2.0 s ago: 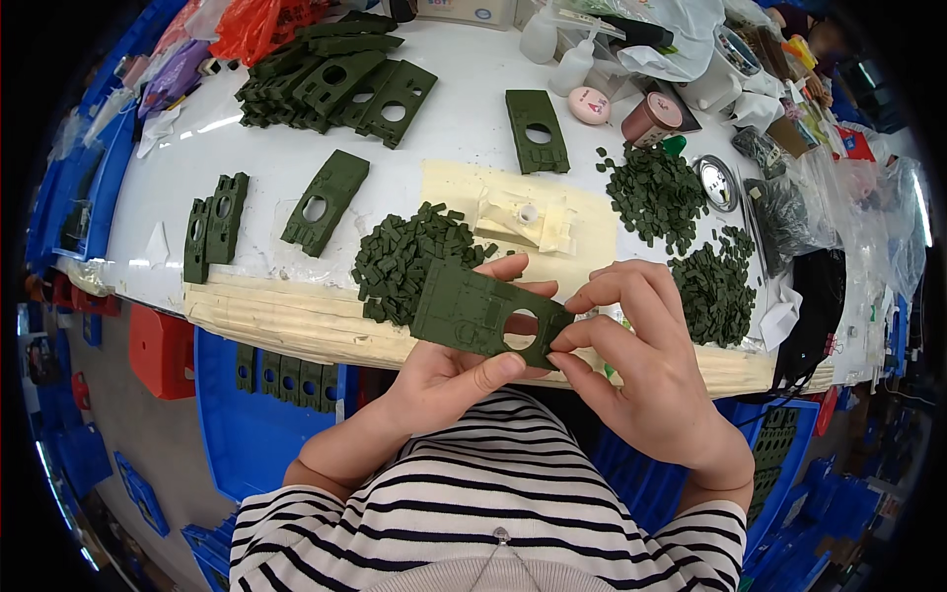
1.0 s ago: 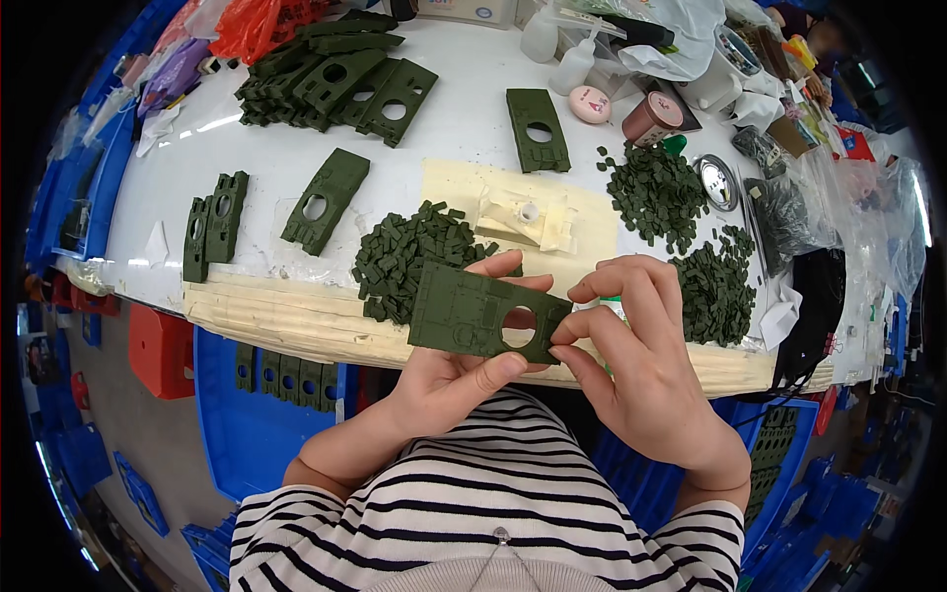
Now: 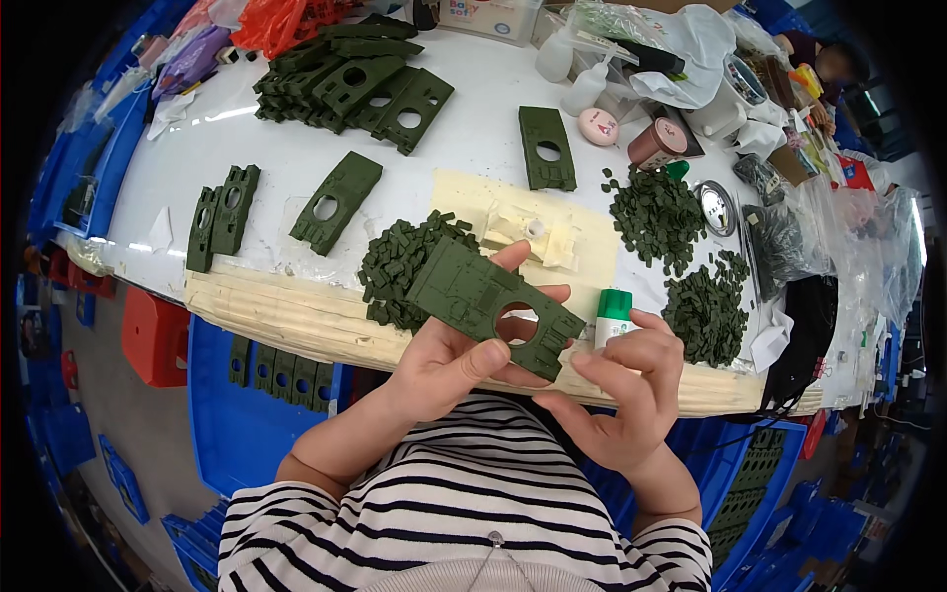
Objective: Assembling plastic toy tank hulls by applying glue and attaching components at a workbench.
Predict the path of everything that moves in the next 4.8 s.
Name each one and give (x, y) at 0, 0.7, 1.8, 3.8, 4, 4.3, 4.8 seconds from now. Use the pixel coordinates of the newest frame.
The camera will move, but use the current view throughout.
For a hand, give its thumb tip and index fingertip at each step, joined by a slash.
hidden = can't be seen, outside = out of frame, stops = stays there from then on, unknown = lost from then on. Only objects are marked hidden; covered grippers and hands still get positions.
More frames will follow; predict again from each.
green toy tank hull: (494, 308) (499, 314) (484, 270) (275, 200) (275, 200) (285, 198) (301, 214)
left hand: (507, 341)/(513, 246) (504, 358)/(515, 249) (497, 332)/(459, 236) (230, 216)/(218, 212) (247, 218)/(239, 212) (273, 220)/(259, 202) (243, 216)/(222, 203)
right hand: (537, 399)/(575, 353) (541, 382)/(586, 319) (492, 379)/(509, 335) unknown

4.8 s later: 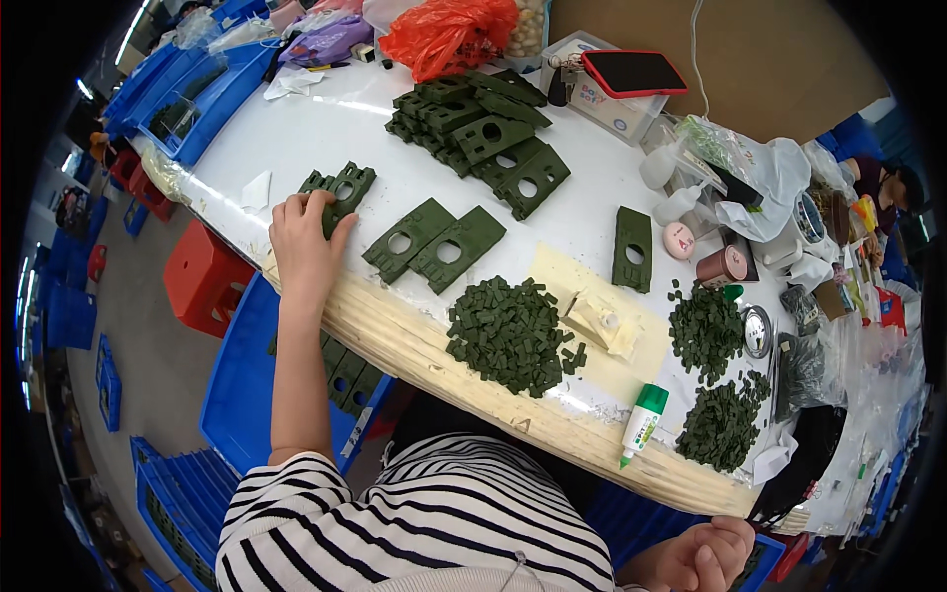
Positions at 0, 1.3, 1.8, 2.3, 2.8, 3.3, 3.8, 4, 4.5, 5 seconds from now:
green toy tank hull: (345, 197) (563, 480) (581, 418) (583, 387) (589, 397) (576, 405) (572, 406) stops
small green plastic hatch cover: hidden hidden hidden hidden (648, 403) (615, 402) (609, 397) (605, 395) (602, 396) hidden
left hand: (348, 215)/(332, 195) (552, 427)/(571, 460) (533, 433)/(593, 376) (558, 430)/(579, 346) (570, 437)/(581, 362) (568, 447)/(574, 378) (563, 444)/(570, 379) stops
right hand: (687, 588)/(706, 551) (577, 504)/(609, 433) (689, 364)/(693, 356) (691, 366)/(696, 358) (649, 411)/(657, 402) (616, 413)/(620, 403) (614, 405)/(613, 399) (611, 405)/(613, 400) (609, 403)/(613, 401) (615, 403)/(622, 399)

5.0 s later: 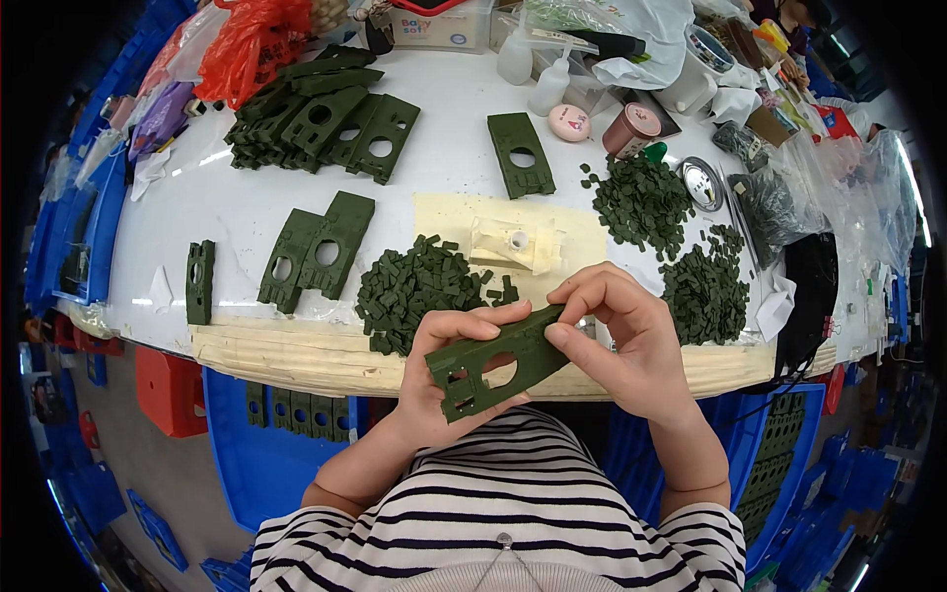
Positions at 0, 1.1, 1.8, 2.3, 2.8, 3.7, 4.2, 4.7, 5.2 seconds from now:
green toy tank hull: (497, 364) (376, 324) (462, 349) (515, 360) (537, 356) (534, 347) (534, 357) (511, 398) (496, 375)
small green rectangular plastic piece: hidden hidden (573, 305) (582, 312) (544, 344) hidden hidden hidden hidden
left hand: (521, 403)/(488, 330) (374, 365)/(352, 248) (441, 383)/(461, 276) (505, 394)/(517, 300) (534, 394)/(550, 318) (537, 392)/(547, 318) (534, 398)/(548, 320) (472, 389)/(541, 388) (519, 434)/(524, 316)
right hand: (560, 332)/(567, 323) (500, 362)/(488, 349) (578, 314)/(575, 295) (588, 324)/(588, 309) (551, 348)/(555, 341) (539, 343)/(547, 335) (545, 345)/(558, 334) (558, 427)/(554, 306) (526, 417)/(554, 328)

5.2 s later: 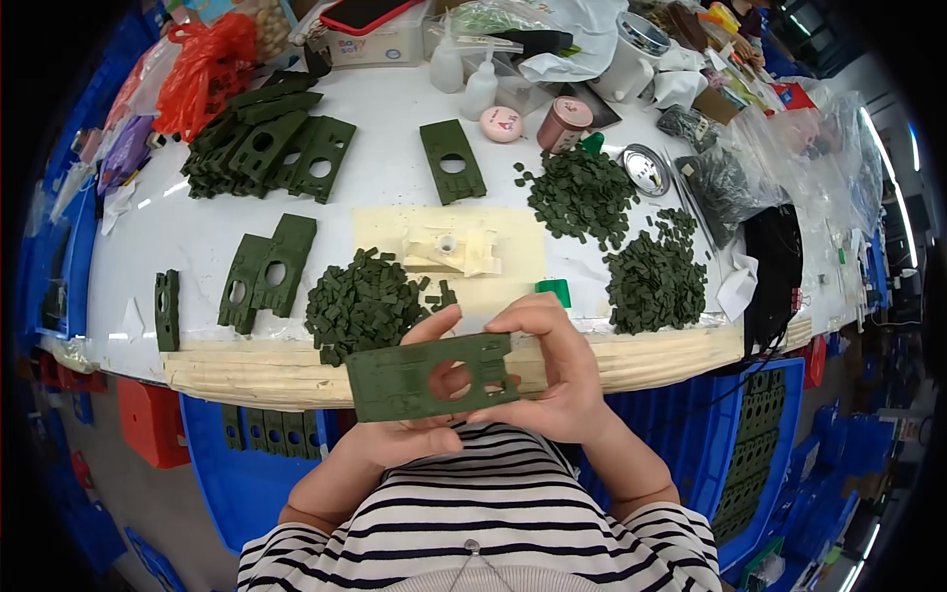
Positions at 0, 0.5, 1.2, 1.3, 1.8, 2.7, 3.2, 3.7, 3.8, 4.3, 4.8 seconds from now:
green toy tank hull: (434, 377) (411, 380) (403, 347) (403, 348) (402, 344) (410, 335) (409, 335) (413, 338) (412, 338) (407, 330) (411, 330)
small green rectangular plastic piece: hidden hidden (608, 282) (585, 293) (534, 326) (474, 375) (466, 375) (464, 380) (463, 380) hidden hidden
left hand: (460, 434)/(460, 318) (434, 429)/(439, 321) (427, 392)/(427, 298) (430, 394)/(425, 297) (427, 385)/(426, 291) (432, 377)/(440, 288) (435, 375)/(439, 293) (437, 381)/(440, 299) (433, 380)/(438, 297) (418, 369)/(433, 282) (431, 378)/(428, 276)
right hand: (469, 417)/(487, 327) (629, 264)/(634, 259) (614, 281)/(620, 278) (591, 299)/(599, 292) (539, 337)/(535, 318) (492, 384)/(497, 373) (484, 381)/(491, 370) (483, 384)/(493, 375) (484, 386)/(489, 373) (480, 396)/(462, 372) (491, 386)/(475, 368)

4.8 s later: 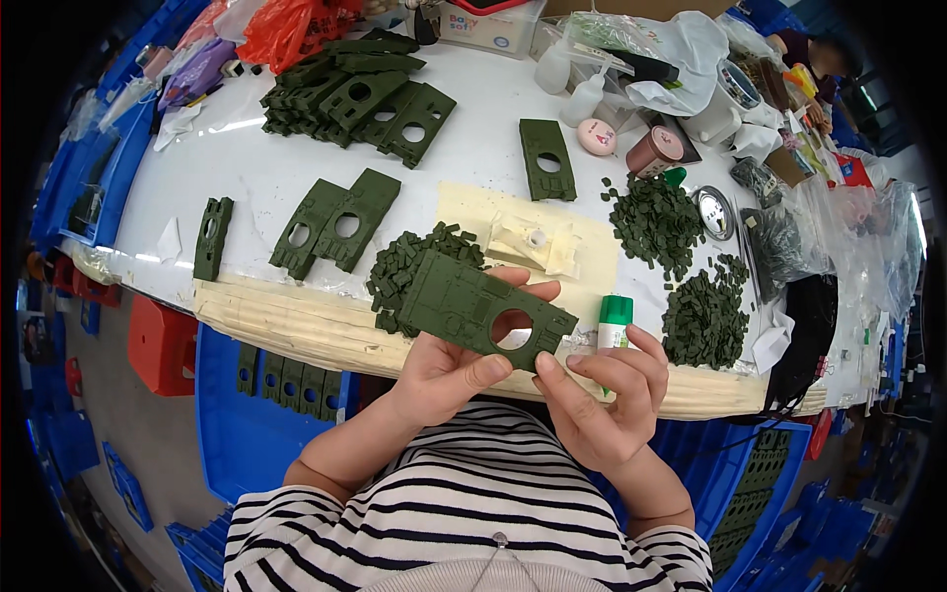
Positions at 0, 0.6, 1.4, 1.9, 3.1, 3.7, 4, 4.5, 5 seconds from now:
green toy tank hull: (488, 312) (492, 316) (491, 321) (485, 315) (560, 356) (268, 215) (243, 227) stops
left hand: (507, 363)/(514, 263) (515, 366)/(514, 262) (525, 370)/(511, 265) (511, 360)/(504, 263) (517, 369)/(555, 343) (288, 254)/(240, 208) (248, 240)/(222, 224) (215, 240)/(185, 226) (221, 242)/(173, 221)
right hand: (547, 383)/(544, 362) (544, 372)/(559, 352) (547, 366)/(564, 351) (539, 360)/(561, 347) (605, 338)/(602, 305) (610, 352)/(605, 311) (652, 367)/(640, 351) (703, 396)/(688, 378) (717, 443)/(703, 430)

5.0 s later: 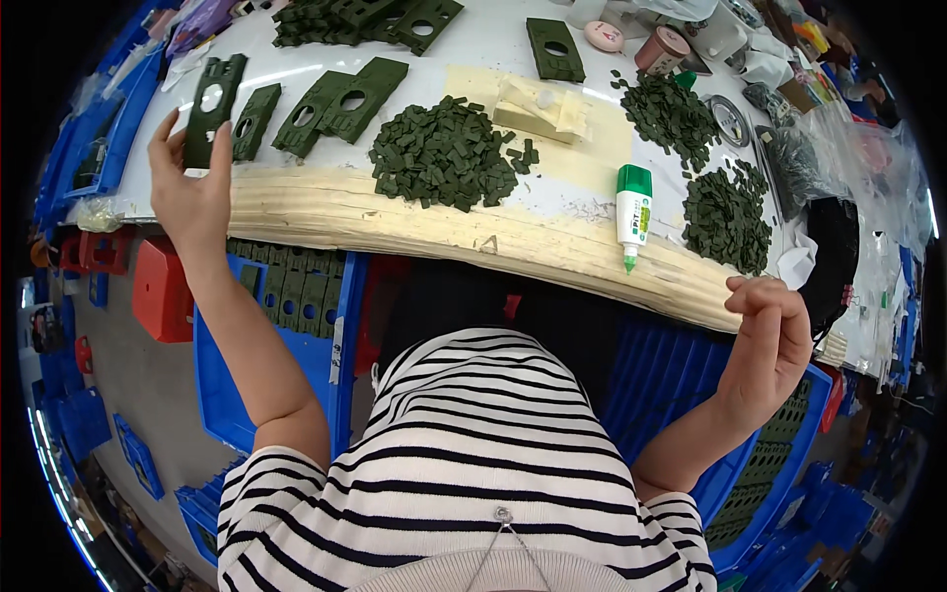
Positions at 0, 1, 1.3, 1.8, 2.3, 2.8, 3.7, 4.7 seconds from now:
green toy tank hull: (213, 112) (265, 75) (248, 133) (260, 149) outside (631, 210) (575, 103) (603, 129)
left hand: (233, 120)/(189, 105) (316, 105)/(264, 55) (303, 125)/(246, 71) (274, 144)/(222, 86) (360, 107)/(310, 24) (587, 250)/(636, 142) (544, 210)/(559, 112) (592, 197)/(593, 123)
right hand: (768, 318)/(749, 305) outside outside outside unknown

